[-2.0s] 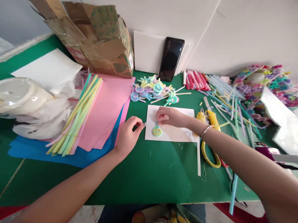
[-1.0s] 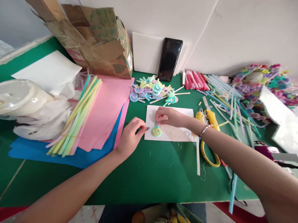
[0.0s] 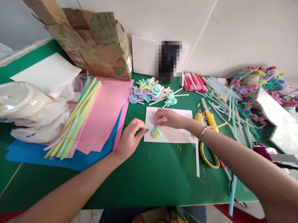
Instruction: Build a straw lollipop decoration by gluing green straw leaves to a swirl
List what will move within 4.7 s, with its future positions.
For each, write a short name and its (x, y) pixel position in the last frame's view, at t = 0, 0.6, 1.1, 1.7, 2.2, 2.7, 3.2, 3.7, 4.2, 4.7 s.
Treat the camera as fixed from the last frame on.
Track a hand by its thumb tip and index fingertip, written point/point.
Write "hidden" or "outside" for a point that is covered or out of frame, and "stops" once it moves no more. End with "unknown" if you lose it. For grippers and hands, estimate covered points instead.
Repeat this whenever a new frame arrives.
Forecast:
yellow hot glue gun: (199, 120) (199, 120) (199, 120) (199, 120) (199, 120) (199, 120) (199, 120) (199, 120) (202, 129) (224, 130)
green straw leaves: hidden hidden hidden (187, 125) (187, 125) (191, 118) (172, 125) (168, 129) (149, 139) (149, 135)
left hand: (146, 128)/(144, 132) (146, 128)/(146, 131) (146, 129)/(149, 128) (145, 127)/(145, 133) (147, 128)/(147, 132) (157, 125)/(157, 129) (174, 125)/(172, 127) (168, 127)/(166, 133) (148, 140)/(144, 139) (149, 138)/(150, 134)
right hand: (156, 126)/(158, 125) (156, 125)/(158, 124) (157, 125)/(158, 124) (170, 115)/(170, 117) (210, 134)/(204, 132) (192, 123)/(186, 125) (178, 130)/(177, 125) (174, 131)/(171, 127) (209, 138)/(205, 126) (213, 138)/(210, 148)

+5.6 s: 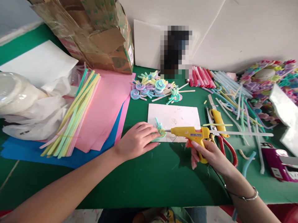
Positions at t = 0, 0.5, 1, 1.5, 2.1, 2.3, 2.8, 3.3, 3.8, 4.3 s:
yellow hot glue gun: (193, 135) (194, 134) (194, 135) (194, 136) (196, 137) (200, 135) (196, 135) stops

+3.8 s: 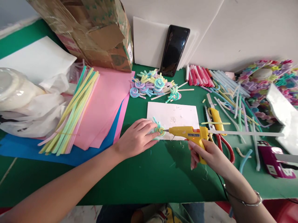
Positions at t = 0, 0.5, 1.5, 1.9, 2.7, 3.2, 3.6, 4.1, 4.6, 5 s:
yellow hot glue gun: (192, 134) (192, 133) (194, 135) (191, 133) (193, 139) (201, 150) (231, 142) (241, 140) (264, 135) (258, 136)
left hand: (157, 139)/(160, 134) (157, 139)/(160, 134) (157, 138)/(160, 134) (157, 138)/(160, 134) (157, 138)/(161, 134) (155, 135)/(158, 134) (152, 131)/(154, 131) (149, 127)/(151, 128) stops
right hand: (188, 142)/(195, 155) (187, 141)/(196, 156) (188, 143)/(198, 159) (186, 140)/(196, 157) (188, 148)/(199, 166) (200, 160)/(194, 152) (238, 152)/(239, 142) (241, 145)/(250, 140) (256, 141)/(246, 143) (255, 140)/(250, 144)

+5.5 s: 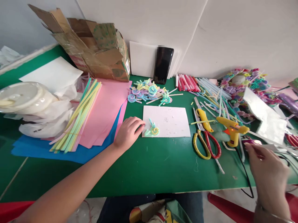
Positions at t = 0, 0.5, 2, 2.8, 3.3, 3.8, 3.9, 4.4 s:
green straw leaves: (148, 132) (147, 134) (161, 126) (165, 126) (161, 130) stops
left hand: (143, 124)/(145, 126) (146, 135)/(143, 136) (157, 126)/(158, 130) (153, 132)/(156, 131) (157, 131)/(157, 130) (157, 129)/(159, 130) stops
right hand: (244, 142)/(246, 148) (173, 129)/(171, 132) (168, 124)/(166, 126) (167, 129)/(167, 127) (163, 134)/(163, 129) (168, 128)/(163, 126) (167, 130)/(163, 126) (166, 129)/(163, 128)

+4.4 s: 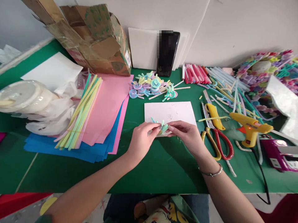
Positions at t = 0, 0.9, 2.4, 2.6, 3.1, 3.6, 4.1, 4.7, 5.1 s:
left hand: (159, 127)/(162, 127) (160, 127)/(162, 129) (154, 137)/(159, 134) (155, 137)/(159, 134) (155, 135)/(158, 134) (155, 135)/(160, 133) (158, 130)/(158, 128) stops
right hand: (169, 128)/(166, 126) (166, 129)/(164, 126) (173, 127)/(172, 128) (172, 127)/(171, 128) (169, 127)/(167, 129) (167, 126)/(166, 129) (167, 126)/(166, 129) (167, 126)/(166, 129) (166, 127)/(163, 127)

